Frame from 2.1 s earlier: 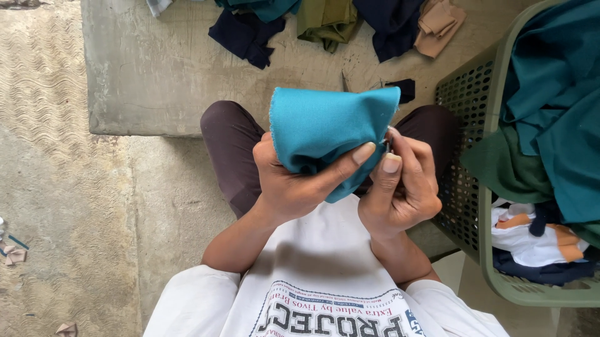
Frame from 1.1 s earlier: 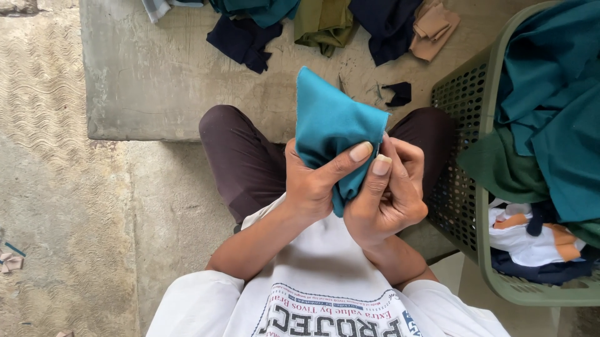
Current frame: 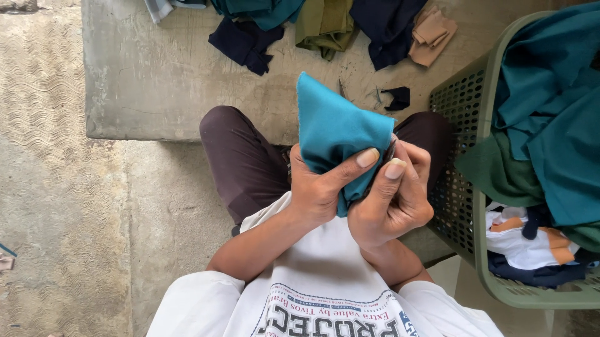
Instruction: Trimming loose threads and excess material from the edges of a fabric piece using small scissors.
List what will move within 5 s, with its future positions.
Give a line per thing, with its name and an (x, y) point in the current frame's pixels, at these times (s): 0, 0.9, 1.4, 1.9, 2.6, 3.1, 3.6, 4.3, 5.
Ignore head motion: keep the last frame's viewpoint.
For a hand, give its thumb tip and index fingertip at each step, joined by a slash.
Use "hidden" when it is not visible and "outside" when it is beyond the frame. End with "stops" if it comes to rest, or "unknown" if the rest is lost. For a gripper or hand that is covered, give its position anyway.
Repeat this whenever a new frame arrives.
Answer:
teal fabric piece: (339, 129) (319, 154) (302, 128) (308, 133) (304, 133) (300, 131) (301, 129) (294, 125) (307, 136)
red-handled thread snips: (389, 157) (390, 156) (392, 151) (391, 148) (398, 139) (388, 148) (390, 142) (392, 147) (414, 138)
left hand: (377, 147)/(360, 164) (282, 127)/(288, 157) (328, 147)/(325, 133) (339, 138)/(340, 117) (328, 138)/(334, 113) (320, 135)/(326, 117) (327, 136)/(330, 129) (324, 143)/(312, 132) (332, 166)/(322, 142)
right hand: (395, 159)/(393, 135) (349, 143)/(354, 144) (356, 135)/(355, 137) (357, 129)/(357, 130) (371, 127)/(367, 112) (350, 138)/(350, 132) (358, 131)/(357, 131) (379, 154)/(366, 115) (385, 118)/(378, 123)

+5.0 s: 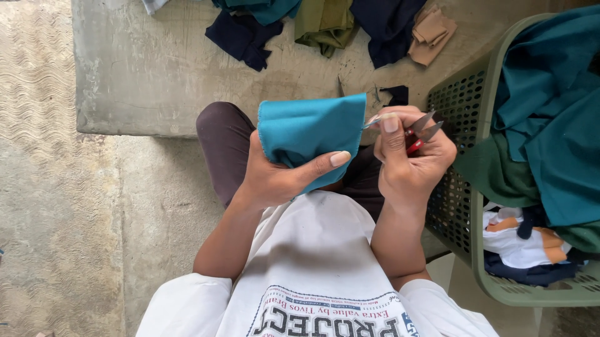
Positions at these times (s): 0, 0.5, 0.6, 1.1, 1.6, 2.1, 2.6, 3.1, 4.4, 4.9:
teal fabric piece: (311, 131) (325, 139) (325, 141) (321, 148) (305, 142) (300, 142) (296, 139) (310, 166) (320, 113) (317, 113)
red-handled thread snips: (419, 136) (466, 107) (476, 102) (481, 70) (392, 115) (399, 130) (410, 113) (396, 117) (387, 133) (384, 136)
left hand: (336, 162)/(327, 137) (337, 179)/(326, 150) (334, 179)/(322, 160) (320, 193)/(306, 177) (310, 191)/(309, 152) (286, 188)/(262, 179) (270, 189)/(273, 148) (233, 166)/(310, 156) (338, 127)/(333, 133) (342, 120)/(335, 129)
right hand: (390, 115)/(383, 120) (444, 80)/(426, 91) (450, 78)/(437, 83) (465, 45)/(452, 55) (347, 128)/(355, 80) (365, 125)/(367, 121) (380, 99)/(375, 99) (360, 108)/(355, 108) (346, 133)/(350, 113) (346, 127)/(353, 141)

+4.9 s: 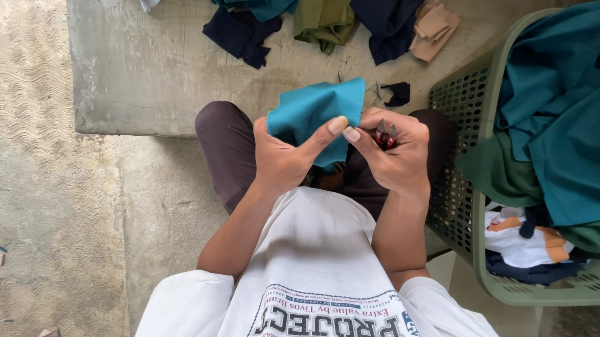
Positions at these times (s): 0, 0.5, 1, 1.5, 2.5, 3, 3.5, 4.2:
teal fabric piece: (317, 112) (312, 120) (316, 122) (312, 119) (332, 133) (331, 133) (327, 131) (332, 136)
red-handled thread snips: (385, 136) (391, 134) (394, 134) (373, 142) (374, 148) (381, 147) (373, 147) (381, 134)
left hand: (343, 120)/(335, 129) (334, 111)/(337, 119) (339, 111)/(343, 110) (336, 104)/(333, 108) (348, 128)/(348, 121) (344, 128)/(344, 119) (345, 126)/(341, 122) (357, 132)/(351, 140)
right hand: (346, 126)/(354, 141) (354, 116)/(353, 132) (364, 113)/(359, 128) (386, 139)/(363, 115) (375, 149)/(375, 125) (391, 153)/(380, 127) (381, 148)/(370, 121) (382, 139)/(387, 115)

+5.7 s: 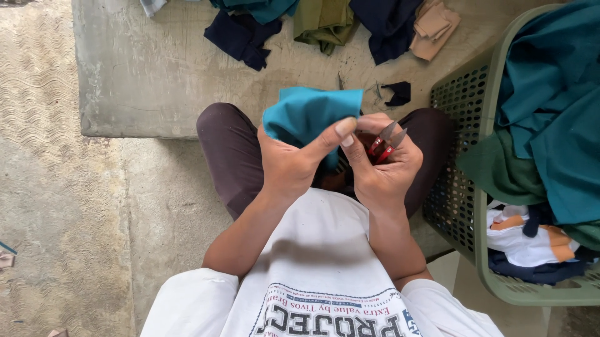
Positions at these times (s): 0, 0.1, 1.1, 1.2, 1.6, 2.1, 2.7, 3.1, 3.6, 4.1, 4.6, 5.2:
teal fabric piece: (312, 114) (312, 113) (312, 114) (314, 116) (315, 117) (315, 121) (299, 103) (285, 71) (307, 88) (327, 129) (307, 116) (305, 127)
red-handled thread snips: (384, 144) (386, 144) (387, 145) (391, 145) (399, 149) (402, 149) (366, 148) (347, 144) (376, 151) (394, 146) (395, 169) (374, 170)
left hand: (347, 125)/(341, 126) (347, 123)/(339, 125) (346, 119)/(340, 103) (350, 123)/(342, 106) (353, 123)/(343, 105) (356, 125)/(347, 121) (332, 104)/(323, 93) (312, 57)/(304, 41) (260, 36)/(277, 0) (312, 117)/(332, 117) (345, 152)/(333, 132) (339, 162)/(317, 130)
right hand: (345, 130)/(352, 125) (345, 130)/(352, 124) (356, 139)/(355, 125) (359, 139)/(358, 124) (365, 137)/(362, 128) (368, 135)/(366, 124) (331, 163)/(334, 145) (315, 158)/(315, 148) (337, 156)/(341, 148) (358, 140)/(357, 129) (355, 154)/(361, 142) (388, 173)/(370, 147)

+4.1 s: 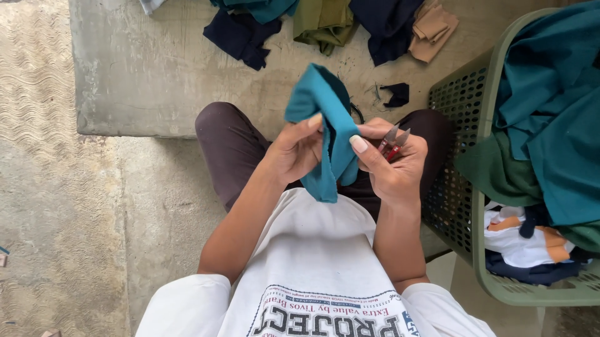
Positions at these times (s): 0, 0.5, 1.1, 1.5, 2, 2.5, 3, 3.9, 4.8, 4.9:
teal fabric piece: (326, 129) (307, 116) (305, 125) (309, 125) (314, 127) (318, 128) (319, 129) (322, 130) stops
red-handled thread snips: (392, 146) (394, 168) (372, 169) (371, 173) (375, 174) (378, 175) stops
left hand: (311, 117)/(332, 118) (344, 151)/(333, 131) (338, 161)/(317, 128) (341, 162)/(325, 127) (347, 164)/(330, 131) (350, 166)/(335, 133) (350, 168)/(335, 133) (351, 169)/(340, 137) stops
right hand: (357, 140)/(356, 129) (354, 153)/(359, 142) (386, 172)/(368, 146) (380, 177)/(367, 159) (380, 179)/(375, 160) (383, 181)/(380, 163) (391, 180)/(376, 158) (392, 178)/(378, 160) (391, 174)/(372, 165) (389, 175)/(373, 166)

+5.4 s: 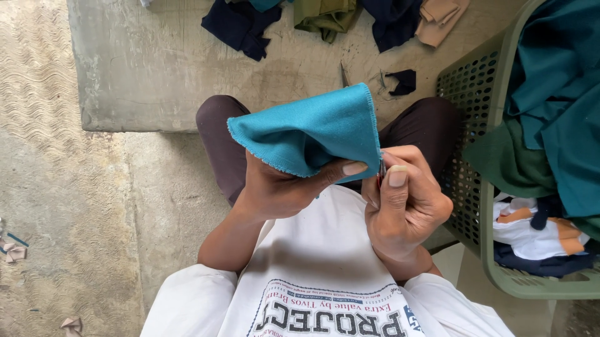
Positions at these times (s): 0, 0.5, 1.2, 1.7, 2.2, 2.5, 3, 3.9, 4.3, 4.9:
teal fabric piece: (317, 133) (322, 137) (308, 121) (313, 121) (321, 124) (324, 125) stops
red-handled thread snips: (382, 170) (385, 170) (392, 177) (387, 172) stops
left hand: (346, 173)/(334, 136) (351, 176)/(341, 138) (346, 161)/(329, 131) (347, 162)/(328, 127) (355, 163)/(339, 132) (357, 165)/(341, 134) stops
right hand: (392, 174)/(373, 162) (393, 168)/(378, 163) (352, 164)/(363, 160) (405, 169)/(382, 131) (391, 178)/(380, 152) (391, 177)/(385, 154) (394, 177)/(388, 154) stops

